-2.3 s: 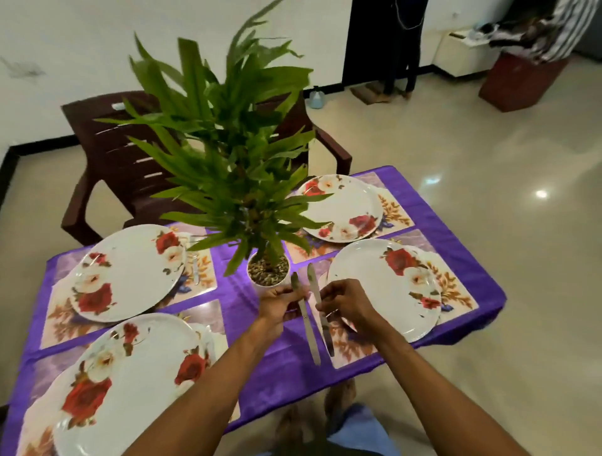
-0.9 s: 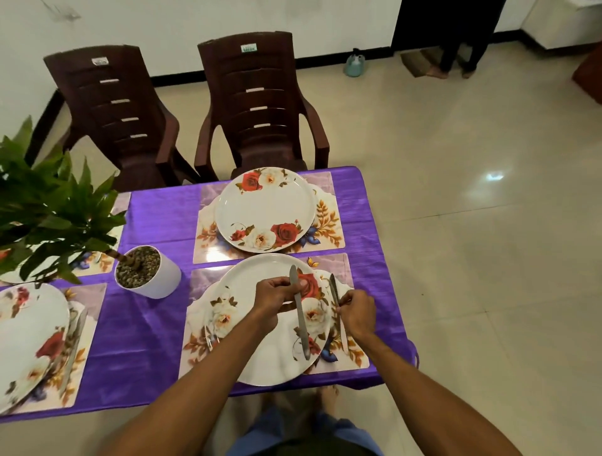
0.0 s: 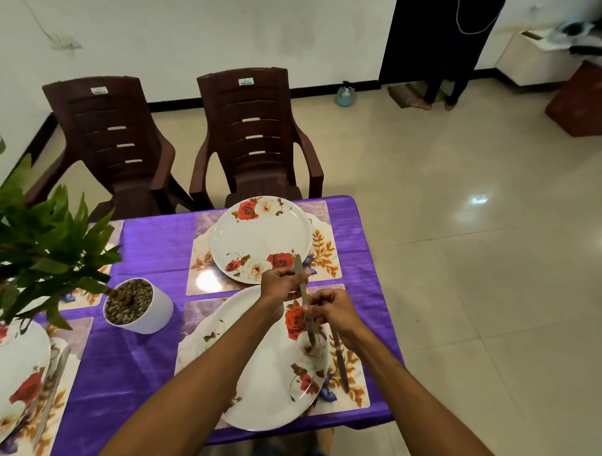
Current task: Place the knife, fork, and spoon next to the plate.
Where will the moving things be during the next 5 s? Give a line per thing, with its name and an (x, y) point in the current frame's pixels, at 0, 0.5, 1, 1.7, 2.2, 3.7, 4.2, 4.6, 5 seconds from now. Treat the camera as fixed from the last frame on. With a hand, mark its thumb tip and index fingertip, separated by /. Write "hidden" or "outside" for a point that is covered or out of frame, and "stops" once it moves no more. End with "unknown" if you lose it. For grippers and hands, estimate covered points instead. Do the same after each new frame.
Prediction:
silver table knife: (305, 299) (324, 241) (316, 233) (314, 233) (311, 238) hidden hidden hidden hidden
left hand: (311, 273)/(307, 274) (289, 225)/(289, 229) (283, 224)/(283, 229) (280, 226)/(279, 232) (241, 278)/(240, 274) outside outside outside outside
right hand: (306, 309)/(306, 306) (322, 253)/(326, 247) (319, 240)/(319, 240) (319, 236)/(323, 236) (266, 268)/(266, 260) outside outside outside outside

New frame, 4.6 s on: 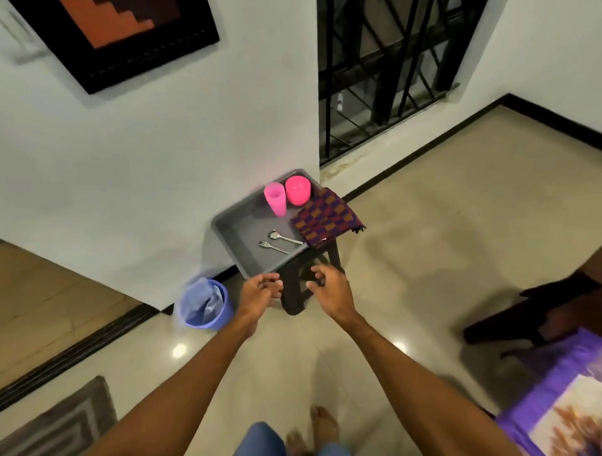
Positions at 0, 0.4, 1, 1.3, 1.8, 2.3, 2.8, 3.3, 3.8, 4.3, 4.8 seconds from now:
left hand: (279, 286)/(281, 280) (250, 245)/(250, 240) (251, 242)/(253, 240) (249, 240)/(251, 239) (247, 226)/(249, 224) (281, 202)/(284, 205) (331, 240)/(330, 240) (498, 414)/(497, 403) outside outside outside
right hand: (307, 285)/(311, 271) (275, 247)/(279, 244) (271, 251)/(270, 242) (266, 251)/(265, 242) (263, 223)/(265, 221) (278, 219)/(280, 218) (317, 284)/(322, 284) (463, 449)/outside outside outside outside

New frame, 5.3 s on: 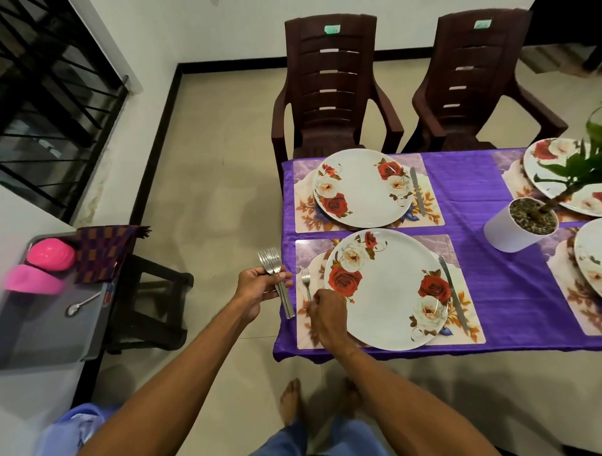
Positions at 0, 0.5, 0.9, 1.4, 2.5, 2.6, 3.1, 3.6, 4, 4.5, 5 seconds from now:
silver fork: hidden hidden (311, 219) (303, 205) stops
silver fork: hidden hidden hidden hidden hidden hidden (434, 250) (534, 280) (564, 281) (549, 279) (559, 278)
silver fork: hidden hidden hidden hidden hidden hidden (453, 241) (534, 268) outside outside outside
left hand: (285, 275)/(286, 270) (314, 241)/(312, 237) (299, 218)/(296, 216) (283, 206)/(281, 204) (318, 204)/(315, 202) (338, 205)/(334, 203) (454, 231)/(449, 227) (514, 259)/(522, 256) (571, 266)/(579, 265) (572, 260)/(581, 259) (576, 259)/(582, 259)
right hand: (309, 298)/(312, 301) (310, 252)/(311, 250) (313, 228)/(312, 228) (304, 212)/(305, 213) (328, 203)/(329, 202) (339, 205)/(338, 207) (441, 248)/(447, 237) (547, 279)/(554, 272) (585, 290)/(585, 287) (572, 279)/(568, 279) (587, 272)/(584, 275)

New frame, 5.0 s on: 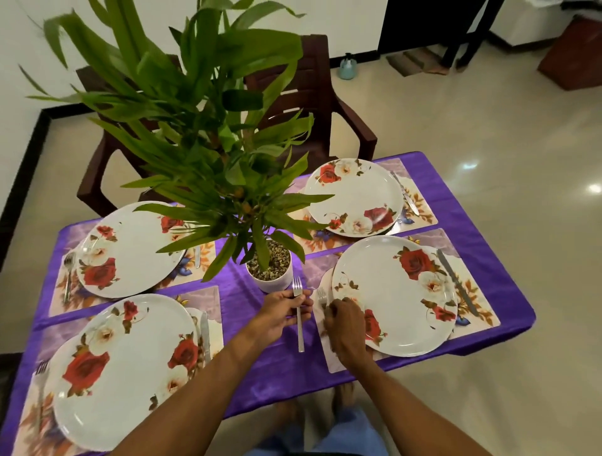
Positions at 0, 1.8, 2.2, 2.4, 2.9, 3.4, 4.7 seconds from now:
silver fork: (299, 314) (306, 207) (303, 204) (304, 204) (312, 207) hidden hidden
right hand: (326, 307)/(329, 308) (302, 221)/(303, 225) (301, 223)/(302, 226) (301, 220)/(302, 224) (326, 225)/(322, 224) (265, 309)/(269, 310) outside

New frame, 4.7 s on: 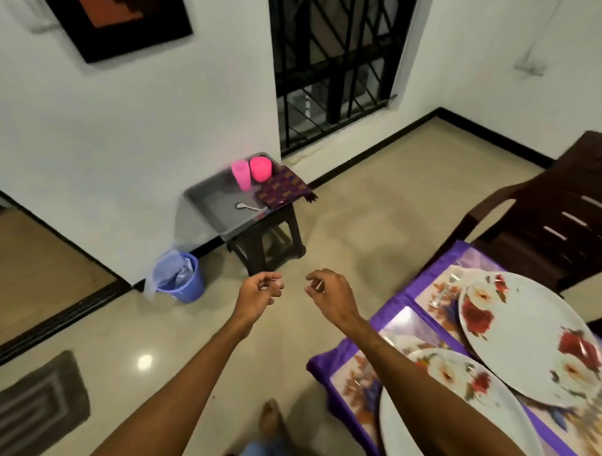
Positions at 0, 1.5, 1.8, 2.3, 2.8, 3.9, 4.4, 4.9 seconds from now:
silver spoon: hidden hidden hidden hidden hidden (555, 395) outside outside
left hand: (280, 283)/(282, 278) (223, 204)/(224, 200) (221, 196)/(223, 193) (237, 162)/(242, 166) (318, 197)/(321, 202) (525, 378)/(532, 375) outside outside
right hand: (304, 289)/(306, 280) (248, 209)/(245, 200) (239, 197)/(239, 195) (237, 171)/(238, 168) (308, 225)/(304, 222) (531, 411)/(534, 411) outside outside

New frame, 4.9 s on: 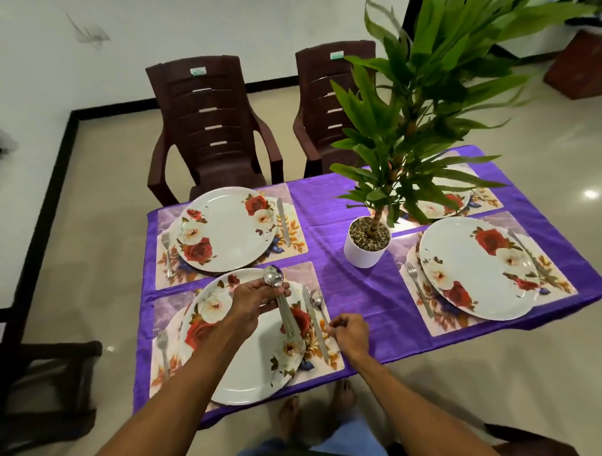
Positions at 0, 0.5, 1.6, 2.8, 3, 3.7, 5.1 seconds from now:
silver spoon: hidden hidden (264, 242) (285, 248) (316, 260) (457, 274) (536, 250)
silver spoon: hidden hidden (267, 244) (288, 248) (319, 266) (443, 283) (528, 243)
left hand: (283, 291)/(284, 283) (299, 288)/(298, 281) (271, 235)/(268, 231) (290, 238)/(287, 236) (323, 254)/(317, 251) (449, 279)/(448, 271) (530, 234)/(524, 227)
right hand: (323, 330)/(327, 331) (328, 326)/(330, 327) (294, 239)/(296, 234) (302, 226)/(304, 235) (326, 245)/(326, 251) (459, 267)/(461, 266) (537, 248)/(533, 246)

